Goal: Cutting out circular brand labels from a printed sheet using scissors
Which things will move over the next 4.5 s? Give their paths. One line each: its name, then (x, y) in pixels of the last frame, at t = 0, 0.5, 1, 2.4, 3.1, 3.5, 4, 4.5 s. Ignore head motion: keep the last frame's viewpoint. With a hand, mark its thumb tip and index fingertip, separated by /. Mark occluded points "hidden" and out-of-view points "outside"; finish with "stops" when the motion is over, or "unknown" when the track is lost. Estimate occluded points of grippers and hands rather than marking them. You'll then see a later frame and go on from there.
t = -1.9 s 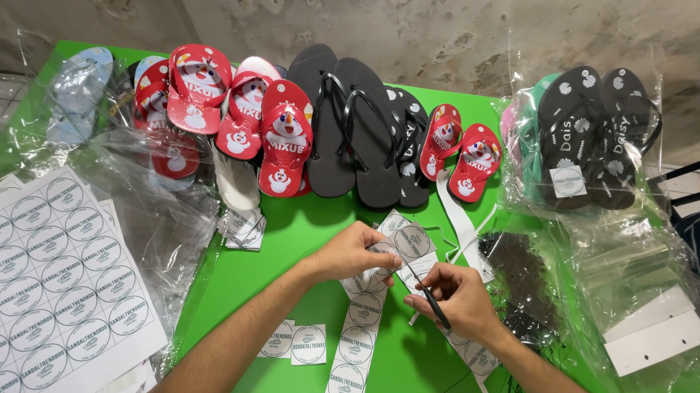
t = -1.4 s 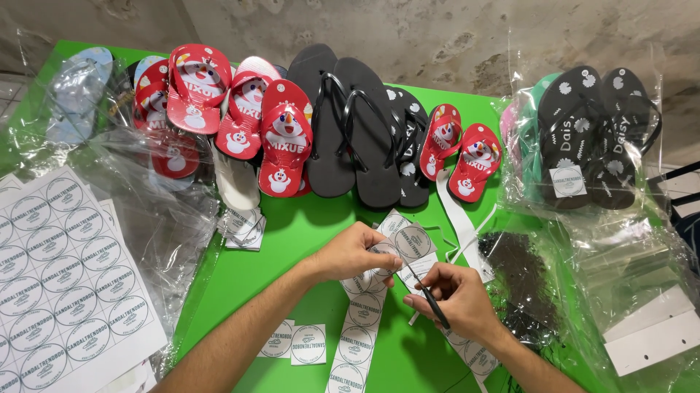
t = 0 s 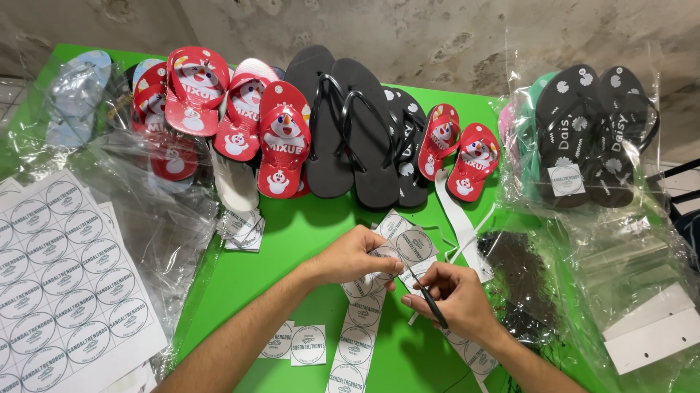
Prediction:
left hand: (404, 267)/(394, 277) (401, 264)/(388, 275) (401, 261)/(380, 276) (403, 265)/(370, 273) (402, 269)/(381, 282) (404, 270)/(376, 278) (404, 271)/(378, 281) (404, 272)/(381, 284)

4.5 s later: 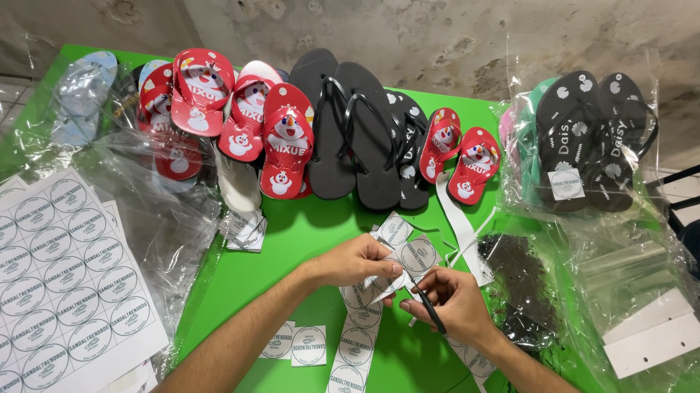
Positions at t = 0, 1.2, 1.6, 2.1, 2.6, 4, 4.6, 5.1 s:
black-handled scissors: (424, 299) (425, 300) (424, 300) (424, 300) (423, 300) (421, 301) (422, 300) (436, 285)
short strip of round labels: (388, 272) (390, 274) (390, 274) (389, 275) (389, 276) (387, 279) (375, 288) (381, 288)
left hand: (405, 273)/(382, 285) (403, 265)/(376, 277) (402, 266)/(373, 276) (402, 266)/(372, 276) (403, 268)/(371, 275) (403, 272)/(368, 274) (404, 272)/(371, 277) (404, 285)/(386, 293)
right hand: (402, 307)/(417, 296) (403, 307)/(415, 293) (402, 306)/(416, 296) (401, 306)/(416, 297) (400, 305)/(415, 297) (398, 306)/(414, 298) (400, 305)/(415, 298) (413, 292)/(420, 270)

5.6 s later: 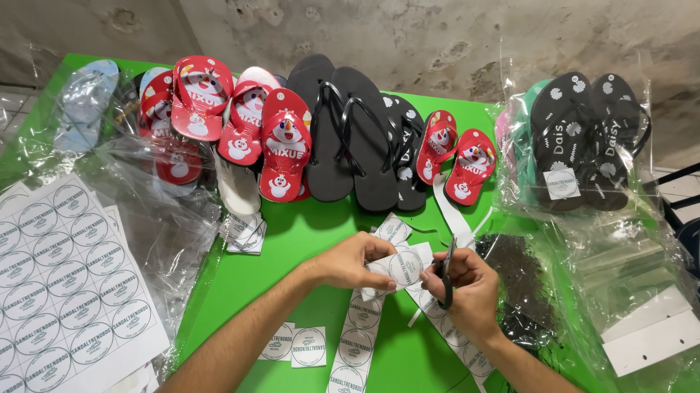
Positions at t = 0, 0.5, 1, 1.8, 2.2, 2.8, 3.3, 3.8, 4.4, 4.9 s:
black-handled scissors: (446, 274) (464, 267) (428, 289) (425, 288) stops
short strip of round labels: (396, 269) (401, 258) (387, 224) (396, 228) (397, 229) (398, 234) stops
left hand: (395, 290)/(399, 276) (401, 271)/(396, 270) (389, 236)/(386, 234) (395, 239)/(393, 241) (400, 244)/(398, 244) (397, 248)/(395, 249) (399, 252)/(388, 259) (398, 250)/(385, 259) (400, 250)/(392, 258) (398, 248)/(394, 255)
right hand: (422, 277)/(433, 259) (441, 266)/(455, 252) (407, 296)/(415, 282) (405, 296)/(415, 288) stops

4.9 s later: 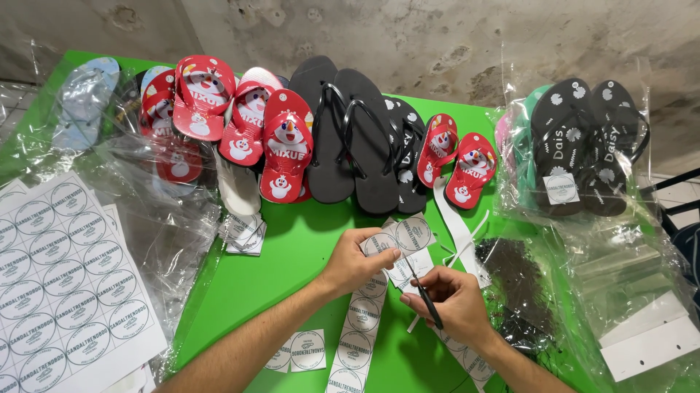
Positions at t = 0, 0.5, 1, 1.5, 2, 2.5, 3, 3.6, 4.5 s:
short strip of round labels: (397, 238) (398, 242) (400, 246) (401, 245) (401, 248) stops
left hand: (399, 250)/(396, 258) (401, 252)/(399, 258) (403, 256)/(398, 264) (405, 256)/(397, 267) (405, 257)/(402, 265) (413, 258)/(405, 263) stops

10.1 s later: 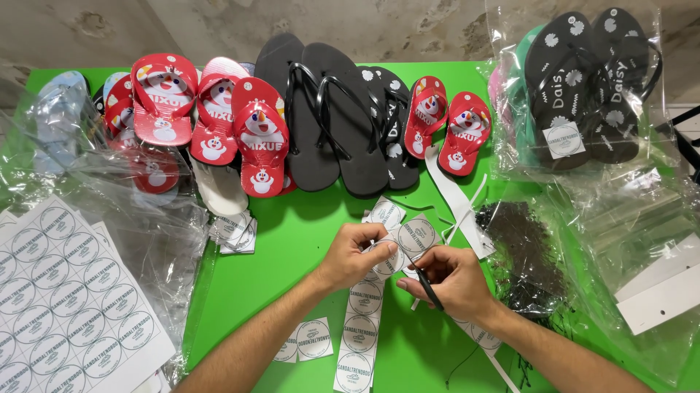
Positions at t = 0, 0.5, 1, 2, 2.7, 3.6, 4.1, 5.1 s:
black-handled scissors: (421, 277) (420, 277) (420, 277) (420, 278) (420, 274) (431, 263) (461, 241) (449, 241)
short strip of round labels: (400, 247) (401, 248) (402, 248) (402, 249) (387, 259) (385, 233) (389, 231) (406, 240)
left hand: (396, 246)/(386, 256) (396, 247)/(386, 258) (399, 247)/(379, 259) (400, 249)/(381, 262) (397, 248)/(383, 260) (383, 230)/(390, 213) (377, 251)/(378, 225) (425, 270)/(424, 252)
right hand: (402, 284)/(411, 270) (401, 284)/(412, 270) (400, 286)/(414, 272) (399, 286)/(415, 273) (399, 282)/(416, 273) (407, 265)/(417, 249) (429, 245)/(446, 225) (427, 246)/(439, 224)

